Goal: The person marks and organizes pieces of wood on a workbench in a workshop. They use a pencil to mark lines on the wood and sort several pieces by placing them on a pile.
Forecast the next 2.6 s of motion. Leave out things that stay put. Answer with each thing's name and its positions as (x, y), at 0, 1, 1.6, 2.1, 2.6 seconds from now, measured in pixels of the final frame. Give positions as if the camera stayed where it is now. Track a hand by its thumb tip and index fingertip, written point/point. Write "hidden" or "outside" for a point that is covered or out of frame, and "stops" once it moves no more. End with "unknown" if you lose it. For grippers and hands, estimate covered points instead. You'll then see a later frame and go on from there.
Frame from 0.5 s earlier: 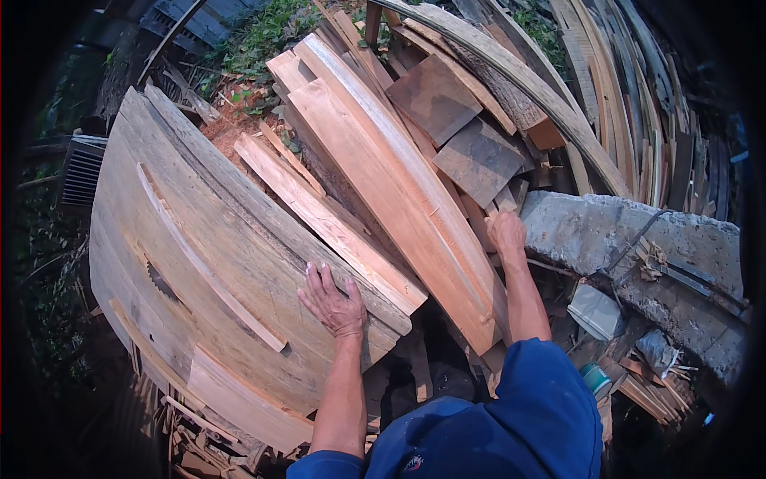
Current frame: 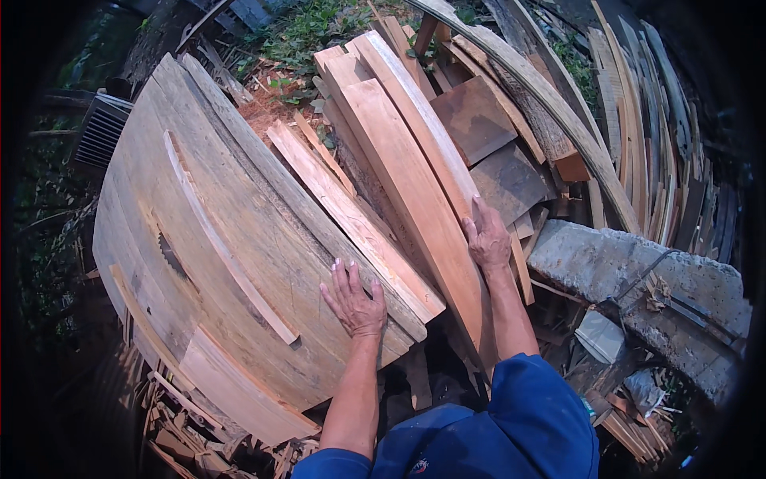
wooden beam with a whitish face: (437, 150) (489, 136) (458, 148) (456, 142) (456, 142)
thick orange-pink wooden beam: (425, 201) (425, 201) (425, 201) (433, 179) (476, 175)
right hand: (467, 220)/(479, 196) (508, 224)/(534, 189) (489, 232)/(508, 208) (474, 284)/(492, 233) (504, 258)/(520, 223)

